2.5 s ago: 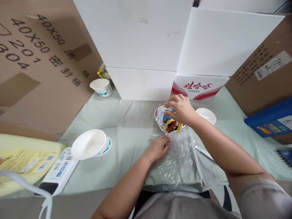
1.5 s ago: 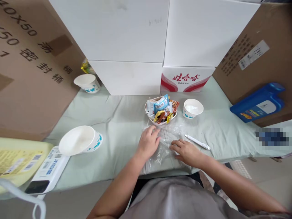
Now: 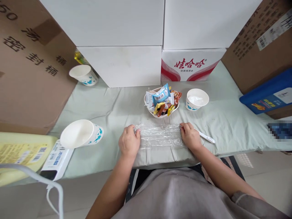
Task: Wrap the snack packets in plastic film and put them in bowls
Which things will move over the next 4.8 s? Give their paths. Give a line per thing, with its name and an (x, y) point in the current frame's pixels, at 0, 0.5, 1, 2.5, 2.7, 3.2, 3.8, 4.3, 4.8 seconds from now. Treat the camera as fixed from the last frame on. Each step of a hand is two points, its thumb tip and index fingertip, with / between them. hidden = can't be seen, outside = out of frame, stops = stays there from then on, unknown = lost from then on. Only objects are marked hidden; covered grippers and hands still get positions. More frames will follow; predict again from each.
clear plastic film: (161, 136) (168, 136) (160, 139) (158, 136) (164, 141) (169, 140) (168, 139) (167, 136) (170, 142)
left hand: (138, 129)/(136, 128) (165, 146)/(167, 133) (146, 142)/(143, 128) (174, 153)/(175, 141) (181, 161)/(181, 149) (164, 142)/(160, 127) (163, 137)/(165, 133) (162, 137)/(163, 131) (169, 140)/(172, 131)
right hand: (182, 127)/(180, 125) (193, 126)/(190, 122) (176, 153)/(174, 135) (186, 138)/(187, 140) (184, 156)/(184, 154) (176, 148)/(173, 139) (174, 144)/(172, 135) (173, 156)/(168, 150) (176, 152)/(172, 149)

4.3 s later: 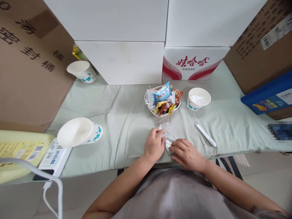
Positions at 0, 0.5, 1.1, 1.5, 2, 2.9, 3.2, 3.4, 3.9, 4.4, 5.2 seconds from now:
clear plastic film: (168, 136) (170, 142) (169, 138) (171, 137) (175, 127) hidden hidden hidden hidden hidden hidden
white basket of snacks: (163, 100) (163, 100) (163, 100) (163, 100) (163, 100) (163, 100) (163, 100) (163, 100) (163, 101) (206, 100) (227, 70)
white paper cup with teal print: (198, 99) (198, 99) (198, 99) (198, 99) (198, 99) (225, 100) (229, 87) (221, 66) hidden hidden hidden
left hand: (163, 137)/(163, 131) (169, 140)/(173, 130) (161, 137)/(168, 128) (167, 138)/(168, 134) (162, 135)/(166, 133) (163, 136)/(166, 136) stops
right hand: (173, 156)/(169, 150) (177, 152)/(173, 149) (172, 133)/(172, 133) (174, 129)/(174, 127) (180, 128)/(174, 127) (226, 106)/(224, 107) (229, 91)/(228, 88) (215, 82)/(218, 72) (176, 110)/(175, 106) (218, 110)/(217, 109) (206, 91)/(209, 87)

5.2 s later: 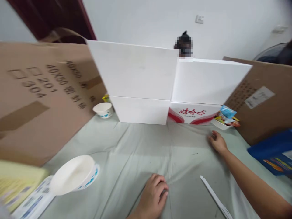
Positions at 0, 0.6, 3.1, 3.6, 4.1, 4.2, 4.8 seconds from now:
white paper cup with teal print: (104, 110) (104, 110) (136, 144) (152, 135) (190, 131) stops
clear plastic bowl: hidden hidden hidden hidden hidden (148, 133) (156, 149)
bunch of wrapped snack packets: (106, 98) (106, 98) hidden hidden hidden (141, 136) (149, 153)
red-brown snack packet: hidden hidden hidden hidden hidden (156, 132) (164, 153)
left hand: (164, 192)/(168, 192) (128, 132)/(131, 129) unknown
right hand: (210, 136)/(212, 132) (146, 149)/(146, 150) (145, 151)/(142, 150) (159, 144)/(157, 142) (192, 139)/(191, 134) (191, 139)/(190, 134) (166, 148)/(162, 154)

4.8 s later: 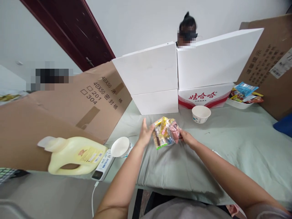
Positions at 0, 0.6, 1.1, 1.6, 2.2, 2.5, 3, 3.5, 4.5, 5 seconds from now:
clear plastic bowl: (171, 131) (157, 142) (148, 127) (167, 118) (180, 116) stops
bunch of wrapped snack packets: (164, 133) (150, 142) (144, 147) (146, 140) stops
red-brown snack packet: (175, 131) (159, 147) (149, 146) (162, 147) (162, 147) (165, 143) (186, 144) (187, 144) (190, 147) (187, 147)
clear plastic film: hidden hidden hidden (162, 147) (162, 147) (165, 143) (187, 144) (189, 143) (193, 145) (187, 146)
white utility knife: (220, 159) (220, 159) (220, 159) hidden hidden hidden (219, 155) (202, 148) (229, 151) (229, 151)
left hand: (153, 126)/(147, 121) (155, 152)/(143, 137) (144, 152)/(134, 146) (146, 149)/(133, 143) (163, 145)/(159, 138) (169, 152)/(168, 142) (177, 142)/(177, 140) (178, 148)/(179, 145) (188, 154)/(187, 147) (163, 143)/(161, 143)
right hand: (178, 129)/(176, 134) (163, 140)/(168, 139) (153, 139)/(153, 130) (164, 124)/(168, 114) (188, 119)/(188, 121) (194, 128)/(195, 129) (220, 158)/(217, 155) (205, 151)/(201, 146) (195, 153)/(196, 139) (206, 145)/(206, 143)

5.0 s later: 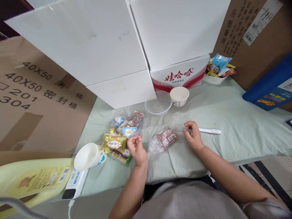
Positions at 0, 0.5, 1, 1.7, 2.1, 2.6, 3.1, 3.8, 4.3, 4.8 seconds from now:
red-brown snack packet: (166, 138) (168, 136) (168, 141) (156, 118) (161, 104) stops
clear plastic film: (163, 139) (168, 135) (165, 148) (161, 139) (163, 139) (169, 141) (170, 158) (172, 159) (170, 148) (171, 147)
left hand: (140, 139)/(138, 140) (164, 138)/(166, 133) (163, 136)/(163, 136) (153, 113)/(148, 115) (164, 129)/(164, 127) (170, 167)/(174, 159) (156, 161)/(156, 155) (151, 165)/(154, 167) (150, 146)/(149, 146) (151, 145)/(149, 138)
right hand: (186, 129)/(185, 128) (177, 134)/(173, 130) (176, 134)/(173, 132) (176, 134)/(176, 137) (175, 134)/(176, 137) (183, 156)/(184, 153) (189, 159)/(184, 146) (191, 160)/(192, 161) (190, 139)/(190, 138) (192, 134)/(190, 130)

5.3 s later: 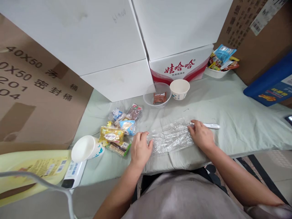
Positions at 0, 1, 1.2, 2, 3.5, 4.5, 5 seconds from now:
clear plastic film: (171, 139) (169, 140) (168, 140) (167, 138) (163, 140) (166, 151) (162, 142)
left hand: (149, 139)/(148, 133) (145, 156)/(148, 154) (143, 152)/(146, 152) (162, 146)/(161, 135) (159, 138)/(157, 141) (165, 144)/(168, 140) (157, 143)/(162, 131)
right hand: (190, 126)/(191, 122) (190, 153)/(187, 140) (196, 150)/(193, 148) (178, 145)/(176, 134) (173, 146)/(174, 146) (170, 158)/(170, 159) (164, 136)/(163, 135)

